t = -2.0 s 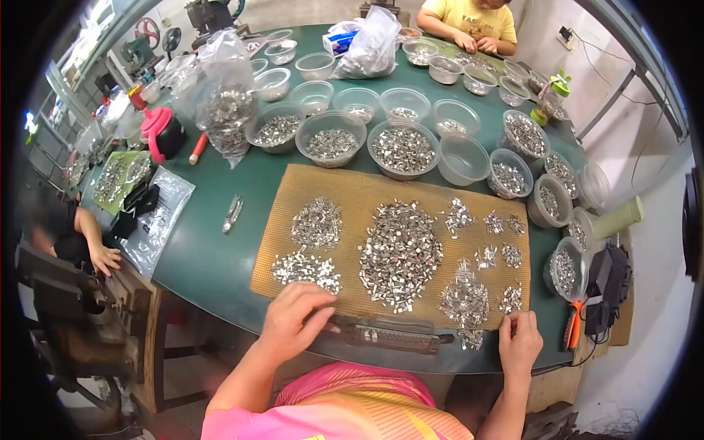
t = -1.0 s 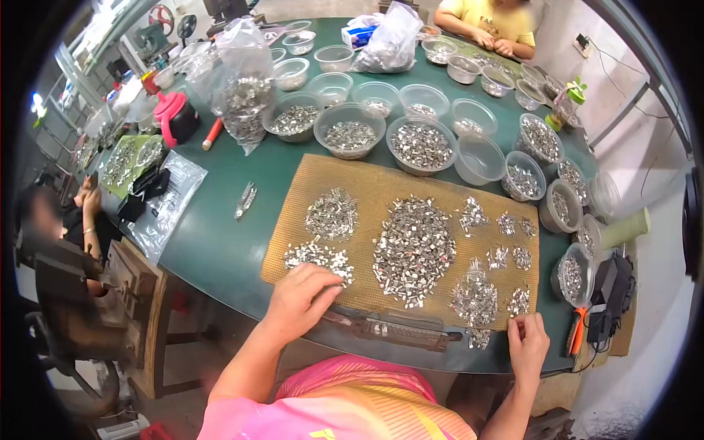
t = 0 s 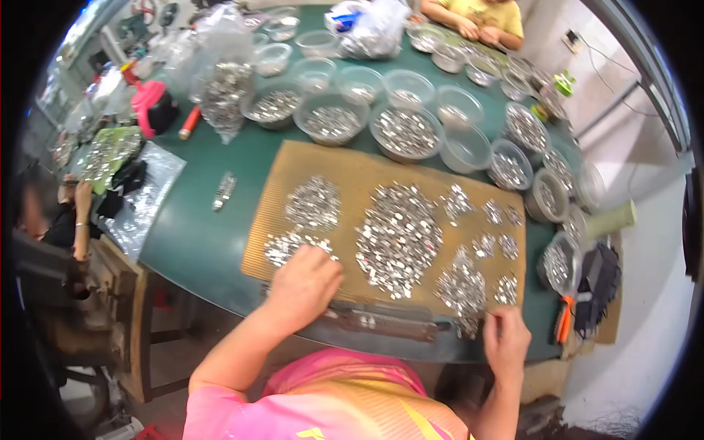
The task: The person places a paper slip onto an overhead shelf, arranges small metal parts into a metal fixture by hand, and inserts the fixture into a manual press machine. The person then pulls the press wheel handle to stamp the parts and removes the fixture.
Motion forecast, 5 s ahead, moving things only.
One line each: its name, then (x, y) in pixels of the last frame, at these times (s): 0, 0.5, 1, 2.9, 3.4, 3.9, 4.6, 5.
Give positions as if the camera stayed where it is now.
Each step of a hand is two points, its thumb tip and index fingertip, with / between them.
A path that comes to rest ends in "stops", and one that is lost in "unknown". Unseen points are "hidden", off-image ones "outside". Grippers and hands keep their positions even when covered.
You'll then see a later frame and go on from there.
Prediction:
right hand: (491, 317)/(493, 314) (422, 333)/(424, 327) (420, 337)/(419, 329) unknown

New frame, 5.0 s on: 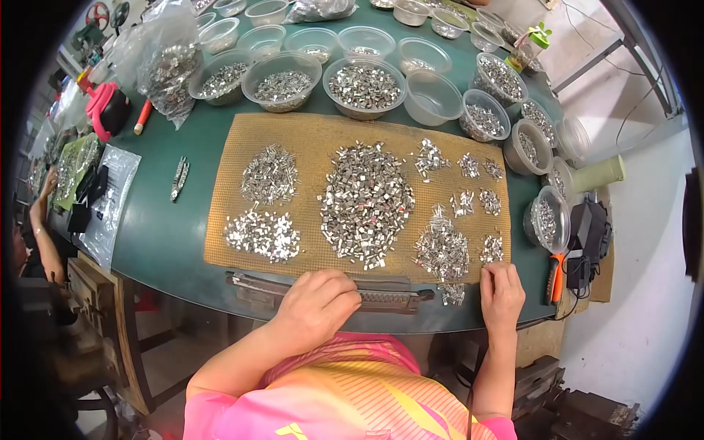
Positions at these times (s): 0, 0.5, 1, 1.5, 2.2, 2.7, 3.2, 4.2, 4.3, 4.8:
left hand: (353, 304)/(357, 298) (358, 304)/(358, 293) (299, 264)/(301, 254) (293, 256)/(294, 249) (304, 258)/(302, 253) (297, 256)/(299, 249) (299, 262)/(297, 255) stops
right hand: (486, 271)/(489, 268) (488, 272)/(489, 269) (479, 277)/(482, 275) (425, 297)/(428, 290) (397, 305)/(396, 298) (392, 305)/(395, 296) (393, 310)/(392, 301) (416, 284)/(418, 272) (440, 244)/(443, 229) unknown

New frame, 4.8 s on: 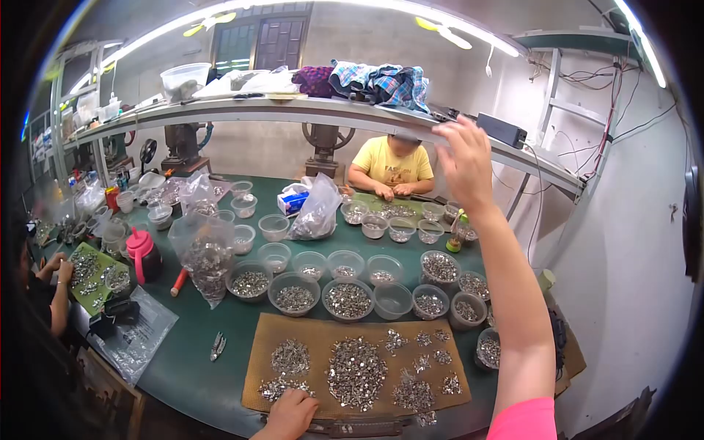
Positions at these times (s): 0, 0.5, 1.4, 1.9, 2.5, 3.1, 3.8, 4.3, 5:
white paper slip marked 776A: (407, 112) (407, 112) (388, 110) (391, 106) (401, 98) (231, 288) (220, 336) stops
right hand: (437, 144)/(437, 132) (459, 124)/(457, 110) (403, 110)/(403, 108) (406, 107)/(407, 107) (425, 106)/(425, 101) (232, 323)/(228, 320) (224, 390)/(206, 372) (253, 411)/(240, 401) (343, 399)/(337, 393)

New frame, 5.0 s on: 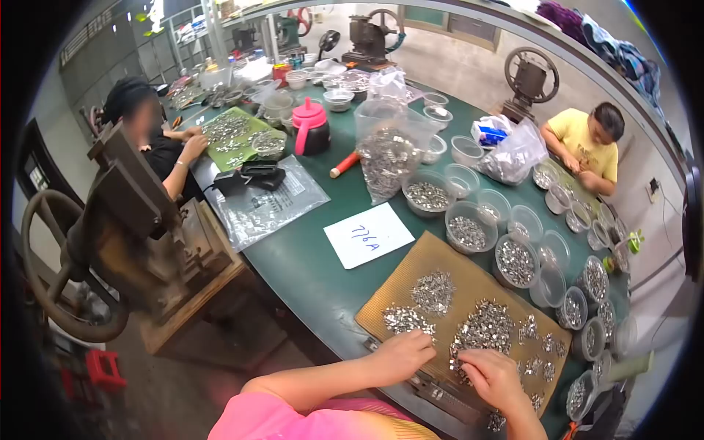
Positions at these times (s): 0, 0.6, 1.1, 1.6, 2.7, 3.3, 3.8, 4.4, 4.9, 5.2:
white paper slip marked 776A: (368, 235) (368, 235) (371, 234) (371, 230) (233, 219) (417, 273) (456, 302) (458, 313) (439, 278) (454, 262)
left hand: (421, 362)/(431, 354) (366, 281)/(370, 265) (349, 261)/(348, 253) (342, 246)/(337, 244) (241, 298)/(228, 304) (382, 336)/(385, 335) (418, 365)/(428, 361) (435, 298)/(445, 294) (429, 275)/(439, 270) (446, 257)/(457, 254)
right hand: (464, 367)/(463, 358) (493, 384)/(492, 378) (491, 385)/(490, 378) (491, 381)/(489, 374) (476, 374)/(472, 363) (456, 364)/(450, 345) (481, 323)/(470, 317) (489, 320)/(479, 312) (525, 309)/(521, 295) (627, 255)/(627, 243)

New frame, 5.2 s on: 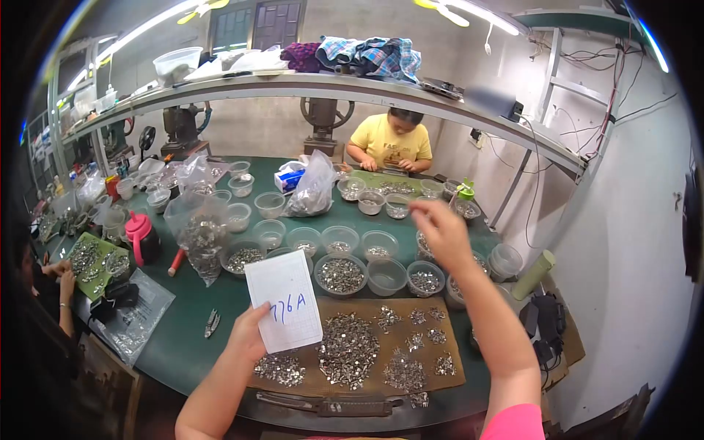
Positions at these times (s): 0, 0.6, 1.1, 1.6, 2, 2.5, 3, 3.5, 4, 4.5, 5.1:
white paper slip marked 776A: (284, 301) (376, 193) (461, 131) (475, 71) (447, 53) (418, 48) (412, 50) (393, 74) (394, 76) (410, 84) (417, 90)
blue plaid cloth: (370, 57) (370, 57) (370, 57) (340, 48) (328, 44) (367, 19) (363, 40) (394, 48) (391, 50) (373, 45) (373, 45)
left hand: (266, 302)/(278, 295) (354, 181)/(364, 179) (391, 91)/(394, 82) (406, 76)/(407, 69) (406, 31)/(411, 43) (345, 16)/(371, 26) (339, 18)/(358, 29) (384, 35)/(383, 56) (399, 38)/(395, 57) (401, 103)/(407, 78) (408, 111)/(407, 88)
right hand: (414, 216)/(410, 206) (403, 230)/(389, 203) (486, 160)/(481, 145) (490, 101)/(477, 93) (461, 75)/(448, 69) (441, 60)/(431, 57) (428, 59)/(423, 61) (418, 78)/(417, 69) (422, 81)/(417, 71) (442, 98)/(439, 74) (460, 92)/(459, 83)

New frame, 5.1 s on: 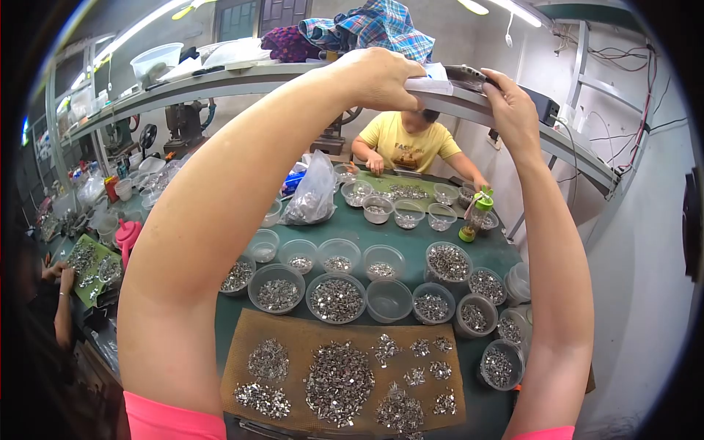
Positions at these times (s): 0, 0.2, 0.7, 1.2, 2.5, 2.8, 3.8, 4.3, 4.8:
dark smartphone: (466, 76) (465, 72) (460, 63) (468, 80) hidden hidden hidden hidden hidden
left hand: (417, 108)/(416, 78) (418, 110)/(421, 78) (409, 109)/(419, 76) (427, 107)/(427, 71) outside/(314, 435) outside/(318, 436) (220, 398)/(217, 388) (289, 422)/(286, 406) (274, 424)/(277, 414)
right hand: (485, 85)/(482, 73) (479, 79)/(476, 66) (482, 70)/(481, 61) (475, 87)/(470, 74) outside outside/(360, 439) (360, 427)/(361, 419) (355, 426)/(354, 420) (356, 427)/(355, 422)

